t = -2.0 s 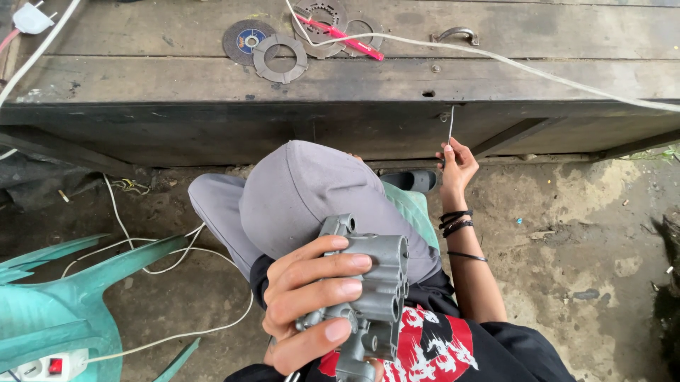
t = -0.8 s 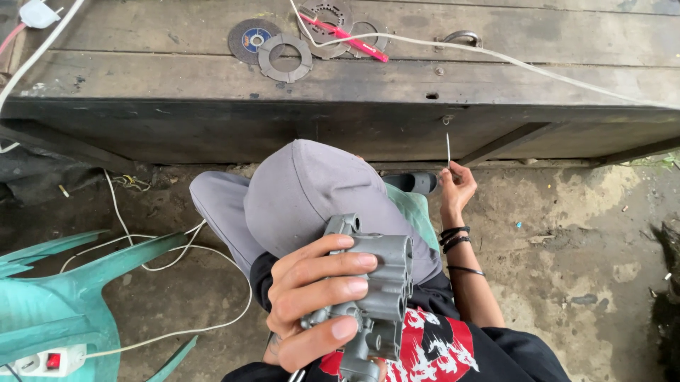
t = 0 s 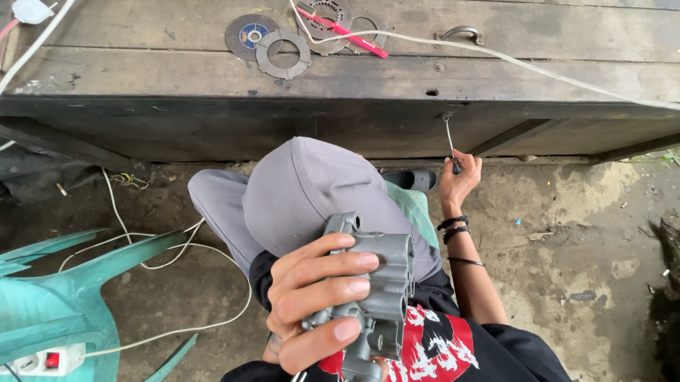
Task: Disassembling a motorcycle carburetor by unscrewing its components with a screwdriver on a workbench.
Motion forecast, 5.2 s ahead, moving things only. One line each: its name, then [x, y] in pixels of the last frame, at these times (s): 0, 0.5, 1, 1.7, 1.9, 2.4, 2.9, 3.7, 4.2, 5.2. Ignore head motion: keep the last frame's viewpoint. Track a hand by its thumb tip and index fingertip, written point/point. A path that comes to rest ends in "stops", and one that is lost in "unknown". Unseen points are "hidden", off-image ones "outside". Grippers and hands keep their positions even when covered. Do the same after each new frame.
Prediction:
gray metal carburetor: [369, 292] [369, 295] [349, 301] [367, 294] [367, 294] [369, 292] [370, 291] [366, 290] [372, 286] [378, 288]
blue-handled screwdriver: [452, 149] [450, 154] [463, 128] [539, 263] [538, 257] [547, 265] [536, 277] [534, 274] [522, 268] [535, 276]
left hand: [371, 373]/[348, 325] [349, 321]/[352, 324] [346, 378]/[304, 316] [354, 302]/[347, 305] [355, 302]/[347, 308] [354, 302]/[349, 308] [355, 301]/[349, 309] [348, 299]/[340, 306] [371, 301]/[367, 308] [379, 298]/[374, 299]
right hand: [452, 158]/[453, 153] [450, 163]/[451, 157] [470, 141]/[467, 134] [543, 268]/[582, 236] [547, 265]/[593, 216] [607, 287]/[597, 247] [585, 303]/[582, 264] [576, 298]/[569, 260] [547, 287]/[567, 241] [574, 288]/[581, 262]

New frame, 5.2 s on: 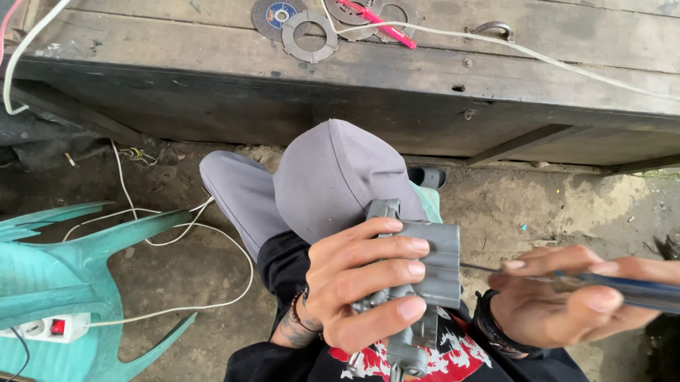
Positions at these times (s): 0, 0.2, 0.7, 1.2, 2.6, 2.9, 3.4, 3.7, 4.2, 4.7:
gray metal carburetor: [414, 282] [403, 280] [405, 282] [401, 282] [403, 283] [403, 284] [398, 282] [394, 279] stops
blue-handled screwdriver: [574, 282] [586, 286] [572, 291] [561, 308] [573, 269] [572, 276] [558, 286] [541, 257] [559, 262] [542, 239]
left hand: [413, 292]/[411, 293] [403, 289]/[398, 286] [396, 288]/[392, 286] [390, 286]/[387, 289] [391, 291]/[389, 289] [390, 291]/[389, 289] [392, 288]/[387, 293] [390, 286]/[384, 270] [381, 283]/[378, 276] [383, 283]/[377, 269]
right hand: [620, 298]/[624, 272] [671, 309]/[670, 265] [627, 318]/[638, 286] [591, 340]/[545, 284] [640, 284]/[603, 246] [630, 299]/[596, 256] [564, 300]/[541, 271] [564, 259]/[550, 258] [602, 248]/[556, 255] [590, 220]/[547, 234]

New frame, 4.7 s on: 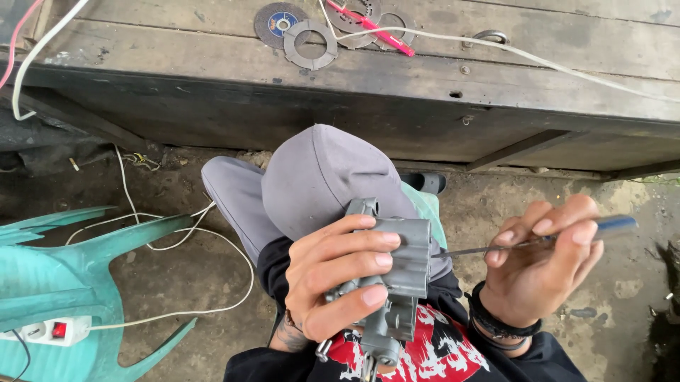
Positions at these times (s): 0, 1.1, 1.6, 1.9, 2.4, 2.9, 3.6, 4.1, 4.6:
gray metal carburetor: [387, 278] [381, 279] [390, 279] [400, 279] [400, 276] [383, 281] [366, 284] stops
blue-handled screwdriver: [537, 242] [522, 272] [530, 247] [526, 243] [538, 250] [546, 251] [569, 140] [484, 152] [473, 149]
left hand: [380, 284]/[374, 270] [379, 289]/[373, 274] [383, 290]/[386, 297] [398, 294]/[404, 301] [404, 300]/[407, 311] [365, 299]/[367, 306] [327, 305]/[324, 298] [354, 358]/[326, 299] [354, 364]/[325, 300]
right hand: [582, 223]/[541, 237] [522, 289]/[493, 276] [547, 235]/[505, 240] [533, 209]/[507, 241] [560, 209]/[535, 242] [585, 212]/[548, 242] [611, 134]/[571, 137] [479, 158]/[477, 147] [472, 151]/[468, 150]

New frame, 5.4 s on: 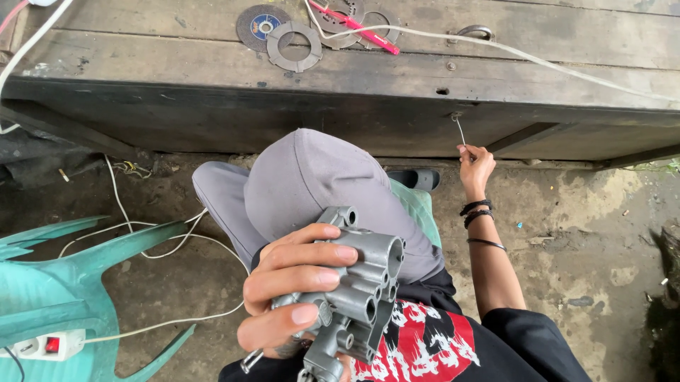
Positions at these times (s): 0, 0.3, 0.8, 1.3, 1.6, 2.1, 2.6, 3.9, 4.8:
gray metal carburetor: [350, 291] [348, 291] [348, 292] [352, 294] [353, 294] [353, 293] [354, 292] [361, 294] [368, 294]
blue-handled screwdriver: [464, 143] [458, 150] [458, 156] [464, 148] [466, 147] [469, 136] [460, 136] [566, 263] [551, 301]
left hand: [340, 373]/[307, 313] [338, 373]/[305, 315] [339, 373]/[306, 313] [340, 381]/[309, 315] [339, 374]/[310, 315] [337, 372]/[311, 313] [344, 375]/[312, 313] [348, 377]/[324, 307] [354, 379]/[334, 312]
right hand: [464, 146]/[458, 146] [460, 152]/[454, 153] [462, 154]/[448, 156] [468, 142]/[454, 146] [471, 142]/[457, 148] [473, 135]/[464, 142] [463, 134]/[455, 140] [643, 295]/[609, 263] [643, 335]/[594, 301]

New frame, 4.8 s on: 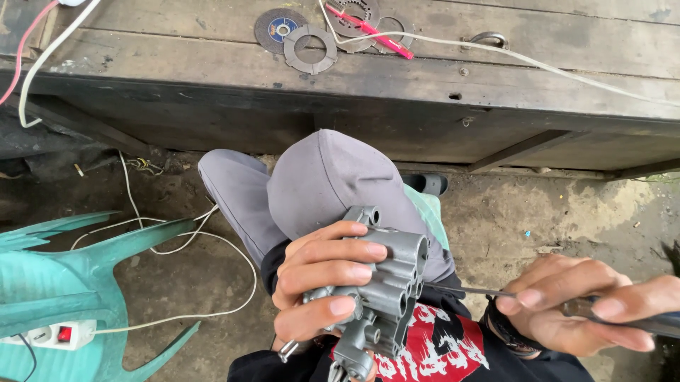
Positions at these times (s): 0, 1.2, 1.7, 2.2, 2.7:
blue-handled screwdriver: [558, 305] [524, 322] [539, 332] [552, 324] [552, 335]
left hand: [361, 371]/[343, 305] [342, 368]/[330, 291] [345, 376]/[350, 287] [363, 355]/[361, 278] [355, 328]/[365, 270]
right hand: [650, 341]/[601, 306] [551, 352]/[542, 329] [581, 372]/[556, 337] [576, 365]/[506, 301] [542, 341]/[515, 311]

